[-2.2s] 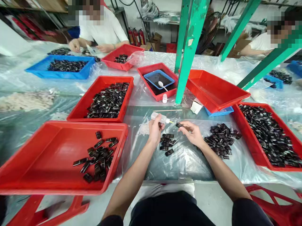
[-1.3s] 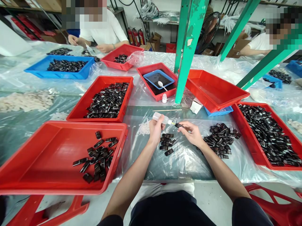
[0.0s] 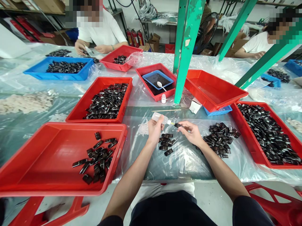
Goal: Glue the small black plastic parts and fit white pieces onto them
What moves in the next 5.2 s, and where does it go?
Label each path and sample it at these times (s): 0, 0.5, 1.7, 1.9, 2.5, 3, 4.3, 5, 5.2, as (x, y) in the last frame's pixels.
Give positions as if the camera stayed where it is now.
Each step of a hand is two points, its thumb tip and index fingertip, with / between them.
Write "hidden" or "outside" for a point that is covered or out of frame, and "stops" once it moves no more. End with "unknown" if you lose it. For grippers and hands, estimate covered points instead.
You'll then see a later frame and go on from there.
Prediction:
small black plastic part: (178, 126) (178, 126) (178, 125) (178, 126) (178, 126) (178, 126) (171, 132) stops
left hand: (164, 114)/(162, 122) (164, 114)/(162, 122) (164, 113)/(161, 122) (163, 114)/(162, 123) (163, 114)/(162, 122) (163, 114)/(161, 123) (159, 111)/(158, 120) stops
right hand: (178, 127)/(176, 125) (178, 127)/(176, 125) (177, 128)/(177, 124) (177, 129)/(177, 124) (177, 128)/(177, 124) (178, 128)/(177, 124) (185, 127)/(184, 125) (199, 140)/(197, 140) (198, 136)/(197, 135)

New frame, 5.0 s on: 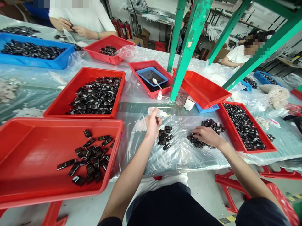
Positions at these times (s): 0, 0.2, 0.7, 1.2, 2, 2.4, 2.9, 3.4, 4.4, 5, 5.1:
small black plastic part: (193, 134) (193, 130) (189, 121) (189, 121) (177, 117) (176, 117) (175, 119) stops
left hand: (159, 106)/(158, 116) (159, 106)/(158, 117) (159, 106)/(159, 116) (159, 107)/(159, 116) (158, 106)/(157, 116) (158, 106)/(156, 115) (161, 107)/(158, 117) (161, 107)/(158, 116) (164, 109)/(161, 116) stops
right hand: (194, 134)/(191, 134) (193, 131)/(192, 130) (186, 122)/(185, 122) (185, 121)/(186, 121) (177, 119)/(175, 116) (176, 118)/(173, 117) (177, 121)/(172, 119) stops

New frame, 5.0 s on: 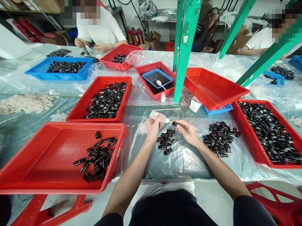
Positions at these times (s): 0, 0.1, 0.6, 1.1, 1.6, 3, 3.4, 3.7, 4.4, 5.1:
small translucent glue bottle: (159, 117) (159, 117) (159, 116) (159, 116) (158, 116) (158, 117) (158, 116) (158, 116) (152, 115) (153, 116)
small black plastic part: (175, 124) (175, 124) (175, 123) (175, 123) (175, 124) (176, 123) (176, 123) (176, 123) (170, 135) hidden
left hand: (163, 112)/(160, 120) (163, 112)/(160, 120) (163, 112)/(160, 121) (163, 112)/(160, 120) (162, 112)/(159, 121) (162, 112)/(160, 120) (162, 112)/(160, 119) (162, 112)/(160, 120) (153, 108)/(154, 118) (153, 109)/(155, 119)
right hand: (177, 125)/(173, 124) (177, 125)/(173, 123) (177, 125)/(173, 123) (177, 125)/(173, 123) (178, 124)/(172, 123) (176, 125)/(172, 122) (176, 126)/(172, 122) (176, 126)/(172, 122) (170, 136)/(166, 134) (196, 144)/(195, 141)

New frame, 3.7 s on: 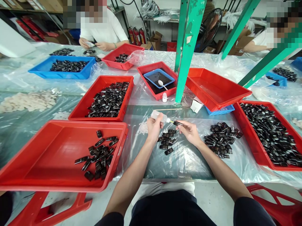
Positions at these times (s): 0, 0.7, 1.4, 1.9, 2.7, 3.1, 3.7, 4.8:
small translucent glue bottle: (159, 116) (153, 115) (154, 115) (154, 116) (155, 116) (155, 115) (155, 116) (158, 116)
small black plastic part: (177, 123) (171, 135) hidden hidden hidden hidden hidden hidden
small black plastic part: hidden hidden (197, 142) (193, 126) (189, 123) (187, 122) (185, 116) (178, 124)
left hand: (163, 112)/(162, 120) (155, 108)/(155, 118) (155, 108)/(157, 119) (154, 107)/(157, 119) (155, 108)/(158, 119) (156, 108)/(158, 118) (156, 109)/(157, 118) (160, 111)/(160, 120)
right hand: (178, 126)/(174, 122) (171, 136)/(167, 134) (197, 144)/(196, 142) (191, 129)/(192, 124) (183, 121)/(186, 125) (183, 121)/(184, 125) (183, 113)/(184, 118) (179, 126)/(175, 126)

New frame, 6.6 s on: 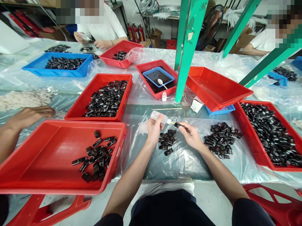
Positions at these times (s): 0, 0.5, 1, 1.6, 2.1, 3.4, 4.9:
left hand: (163, 113)/(162, 121) (164, 113)/(161, 122) (164, 113)/(161, 121) (164, 113)/(162, 121) (164, 113)/(162, 122) (164, 112)/(161, 121) (156, 109)/(156, 119)
right hand: (179, 126)/(174, 126) (180, 127)/(175, 127) (180, 127)/(175, 127) (180, 126)/(175, 127) (180, 126)/(175, 126) (179, 126)/(176, 122) (174, 130)/(171, 127)

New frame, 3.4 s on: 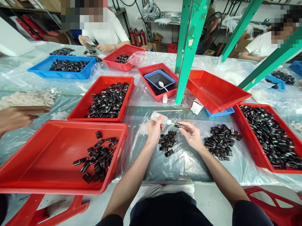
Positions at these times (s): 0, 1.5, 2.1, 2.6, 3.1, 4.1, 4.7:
small black plastic part: hidden hidden hidden hidden (202, 152) (188, 140) (189, 144)
left hand: (165, 113)/(162, 123) (158, 111)/(157, 121) (157, 110)/(157, 121) stops
right hand: (179, 128)/(177, 124) (174, 131)/(172, 128) (189, 128)/(188, 127) (199, 153)/(198, 151) (202, 155)/(201, 154) (187, 143)/(186, 139) (191, 136)/(191, 137)

